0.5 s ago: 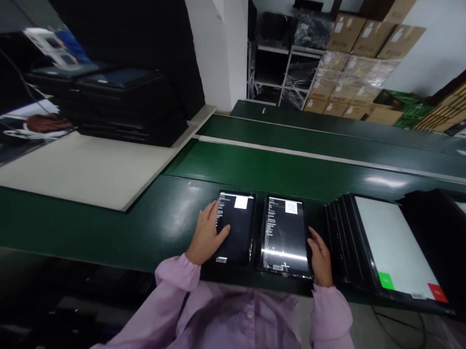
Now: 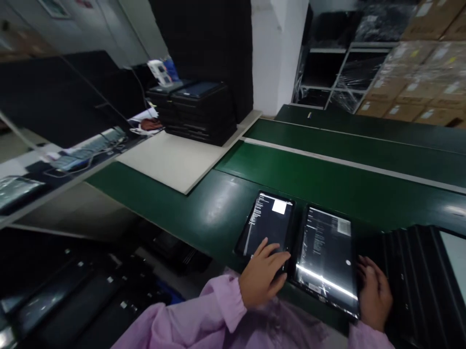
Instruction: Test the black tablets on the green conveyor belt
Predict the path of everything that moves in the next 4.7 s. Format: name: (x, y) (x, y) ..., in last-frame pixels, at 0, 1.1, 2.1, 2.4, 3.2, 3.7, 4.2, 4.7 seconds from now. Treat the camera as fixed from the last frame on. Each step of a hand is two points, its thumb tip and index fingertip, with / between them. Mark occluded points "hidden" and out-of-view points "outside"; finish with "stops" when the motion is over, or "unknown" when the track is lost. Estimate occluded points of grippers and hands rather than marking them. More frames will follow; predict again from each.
left hand: (283, 276)/(293, 259) (250, 207)/(247, 194) (259, 199)/(259, 187) (259, 205)/(259, 187) (260, 209)/(259, 189) (258, 204)/(257, 190) (258, 202)/(257, 190) (255, 222)/(257, 193)
right hand: (367, 264)/(365, 257) (360, 252)/(358, 244) (354, 239)/(353, 230) (348, 239)/(351, 230) (345, 240)/(352, 227) (348, 239)/(352, 228) stops

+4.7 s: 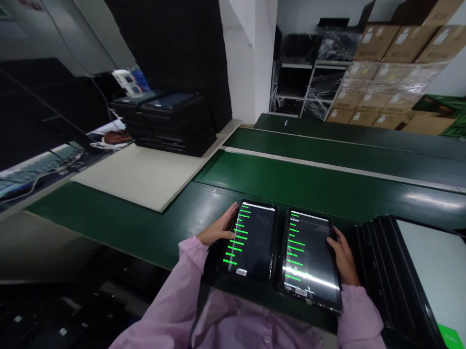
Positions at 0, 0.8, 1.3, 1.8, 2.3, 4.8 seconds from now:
left hand: (239, 231)/(239, 201) (242, 231)/(238, 205) (240, 210)/(240, 201) stops
right hand: (328, 234)/(331, 225) (326, 240)/(330, 223) (333, 236)/(331, 226) (336, 239)/(332, 228) (337, 239)/(330, 229) (336, 238)/(332, 234)

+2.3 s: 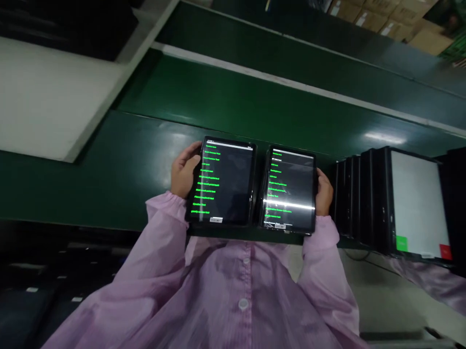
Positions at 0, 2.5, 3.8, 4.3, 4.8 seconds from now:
left hand: (201, 155)/(201, 144) (201, 154)/(203, 145) (207, 189)/(210, 169) (191, 192)/(187, 175) (198, 215)/(187, 194)
right hand: (320, 177)/(314, 168) (319, 176)/(315, 173) (311, 210)/(312, 195) (299, 197)/(297, 185) (297, 186)/(295, 172)

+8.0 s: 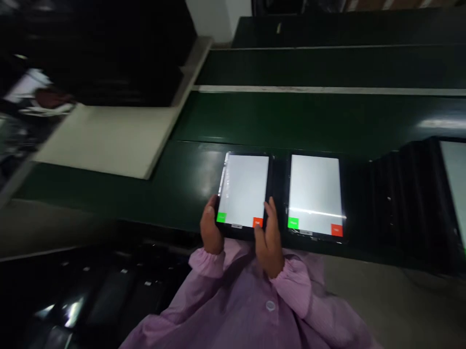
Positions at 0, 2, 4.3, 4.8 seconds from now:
black tablet: (243, 191) outside hidden hidden
black tablet: (315, 196) (447, 220) outside outside

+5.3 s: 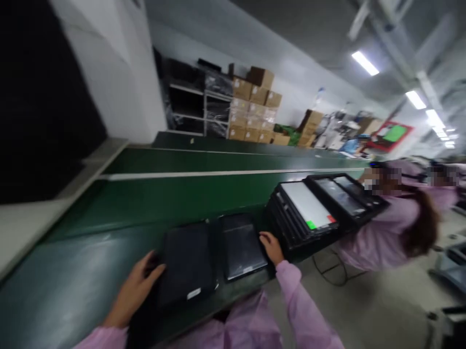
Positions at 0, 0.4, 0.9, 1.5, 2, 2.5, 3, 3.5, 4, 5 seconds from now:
right hand: (259, 236)/(257, 234) (256, 256)/(257, 236) (252, 230)/(253, 227) (255, 262)/(259, 241) (249, 245)/(255, 236) (249, 246)/(255, 236) (263, 234)/(259, 238) (245, 254)/(242, 246) (254, 251)/(251, 244) (258, 237)/(257, 231)

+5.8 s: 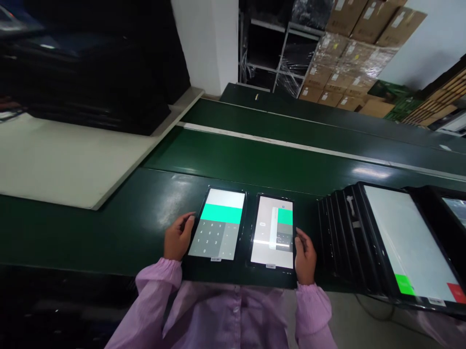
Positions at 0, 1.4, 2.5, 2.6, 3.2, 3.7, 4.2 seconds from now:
left hand: (193, 217)/(195, 214) (198, 217)/(197, 209) (275, 232)/(286, 226) (269, 232)/(280, 224) (257, 244)/(267, 234) (227, 233)/(234, 221) (225, 226)/(234, 216)
right hand: (297, 237)/(296, 230) (294, 239)/(297, 228) (294, 236)/(291, 225) (295, 237)/(293, 226) (286, 237)/(285, 225) (285, 235)/(284, 223) (306, 229)/(303, 224)

